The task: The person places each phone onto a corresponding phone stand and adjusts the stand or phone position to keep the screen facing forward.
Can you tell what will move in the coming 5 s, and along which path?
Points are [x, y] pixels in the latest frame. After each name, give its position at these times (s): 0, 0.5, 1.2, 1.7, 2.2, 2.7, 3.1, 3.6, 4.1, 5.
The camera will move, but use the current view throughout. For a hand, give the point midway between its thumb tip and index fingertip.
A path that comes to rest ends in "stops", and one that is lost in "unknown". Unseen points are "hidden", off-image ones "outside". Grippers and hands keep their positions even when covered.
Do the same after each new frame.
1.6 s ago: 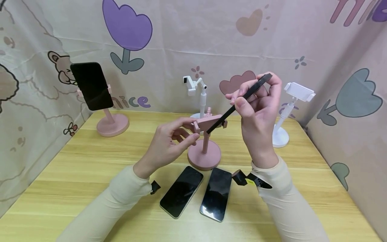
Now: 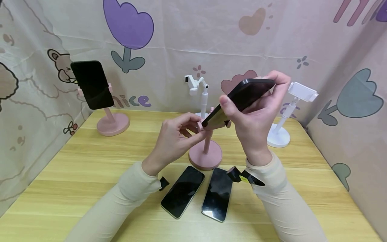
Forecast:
black smartphone: [237, 99] [234, 101] [229, 100] [228, 100] [226, 101] [226, 102] [224, 102] [222, 103] [220, 104] [218, 110]
right hand: [241, 86] [233, 88] [226, 85] [225, 86] [220, 88] [218, 89] [215, 91] [211, 92] [210, 92] [211, 101]

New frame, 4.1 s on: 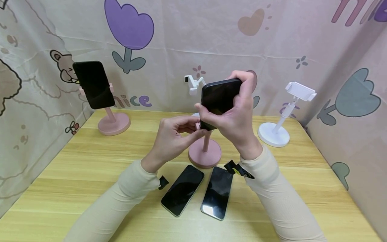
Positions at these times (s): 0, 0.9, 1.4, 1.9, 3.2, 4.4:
black smartphone: [218, 103] [217, 109] [220, 111] [222, 113] [220, 116] [219, 118]
right hand: [209, 91] [209, 100] [212, 102] [218, 99] [215, 104] [214, 109]

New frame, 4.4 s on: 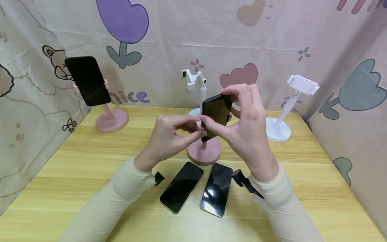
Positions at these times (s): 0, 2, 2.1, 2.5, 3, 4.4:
black smartphone: [216, 116] [205, 113] [204, 113] [205, 113] [203, 111] [195, 109]
left hand: [200, 131] [186, 125] [186, 125] [187, 123] [185, 119] [177, 118]
right hand: [210, 106] [222, 106] [219, 114] [206, 129] [205, 130] [199, 130]

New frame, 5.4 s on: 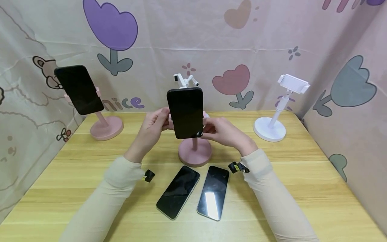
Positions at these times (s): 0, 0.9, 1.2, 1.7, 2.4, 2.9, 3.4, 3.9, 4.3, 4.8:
black smartphone: [186, 114] [186, 113] [185, 112] [171, 106] [155, 100] [148, 95] [143, 88] [142, 84] stops
pink phone stand: [195, 143] [196, 143] [196, 142] [186, 137] [174, 130] [169, 124] [165, 118] [163, 115] [162, 113] [161, 110]
left hand: [167, 117] [192, 132] [193, 128] unknown
right hand: [195, 134] [206, 129] [206, 129] [207, 128] [208, 129] stops

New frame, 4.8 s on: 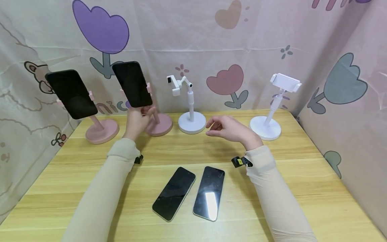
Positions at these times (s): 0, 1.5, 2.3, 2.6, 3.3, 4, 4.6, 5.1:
left hand: [148, 107] [172, 120] [180, 125] [185, 132] [186, 138] [185, 142] stops
right hand: [203, 132] [203, 129] [205, 122] [205, 120] [204, 119] [197, 110] [187, 101] [185, 97]

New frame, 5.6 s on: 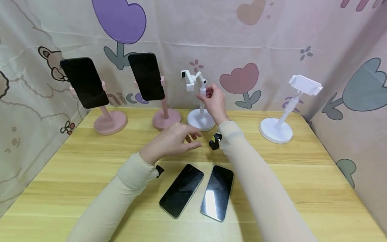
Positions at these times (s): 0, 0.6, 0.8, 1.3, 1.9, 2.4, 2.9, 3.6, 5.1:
white phone stand: [202, 101] [202, 101] [200, 103] [201, 106] [203, 109] [204, 112] [205, 114] [208, 118] [211, 123]
right hand: [197, 92] [196, 94] [196, 95] [197, 99] [199, 101] [199, 101] [201, 102] [204, 106] [207, 111]

